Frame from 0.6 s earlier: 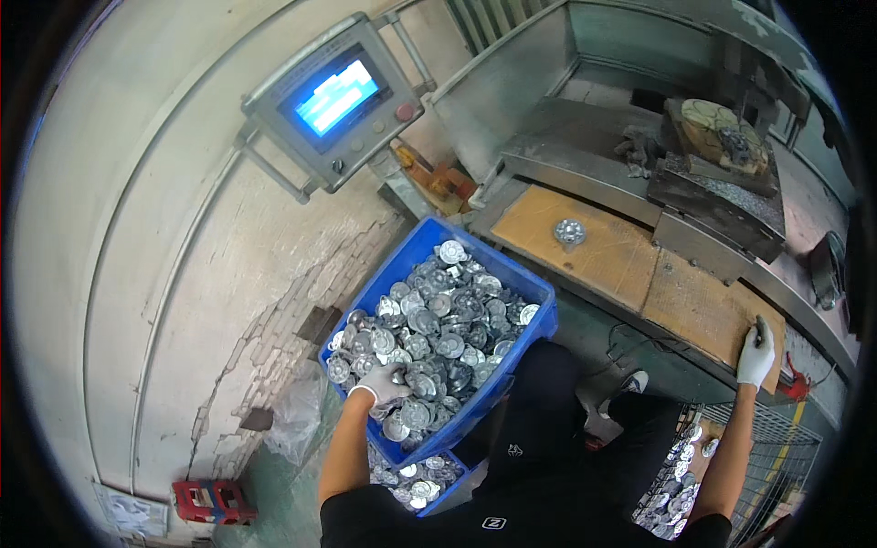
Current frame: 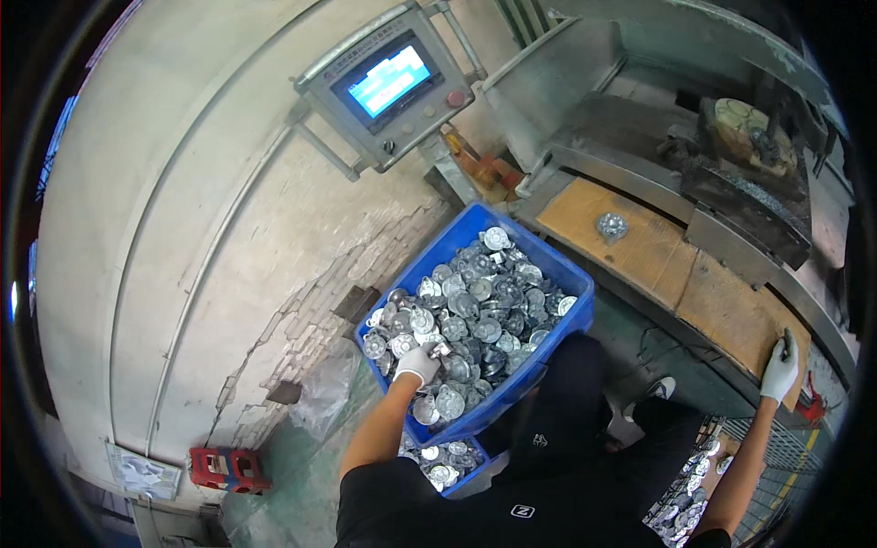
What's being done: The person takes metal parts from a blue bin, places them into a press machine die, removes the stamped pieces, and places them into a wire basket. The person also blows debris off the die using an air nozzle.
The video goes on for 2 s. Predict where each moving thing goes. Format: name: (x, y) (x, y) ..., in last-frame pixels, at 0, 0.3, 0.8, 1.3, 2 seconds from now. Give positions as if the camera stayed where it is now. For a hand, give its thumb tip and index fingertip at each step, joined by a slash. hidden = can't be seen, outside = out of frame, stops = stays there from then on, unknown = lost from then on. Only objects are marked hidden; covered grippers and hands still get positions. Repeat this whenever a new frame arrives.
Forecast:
round silver metal part: (438, 351) (436, 349) (425, 365) (415, 353) (637, 227)
left hand: (439, 360)/(435, 344) (432, 360)/(430, 347) (432, 370)/(422, 363) (429, 360)/(423, 351) (620, 226)/(627, 213)

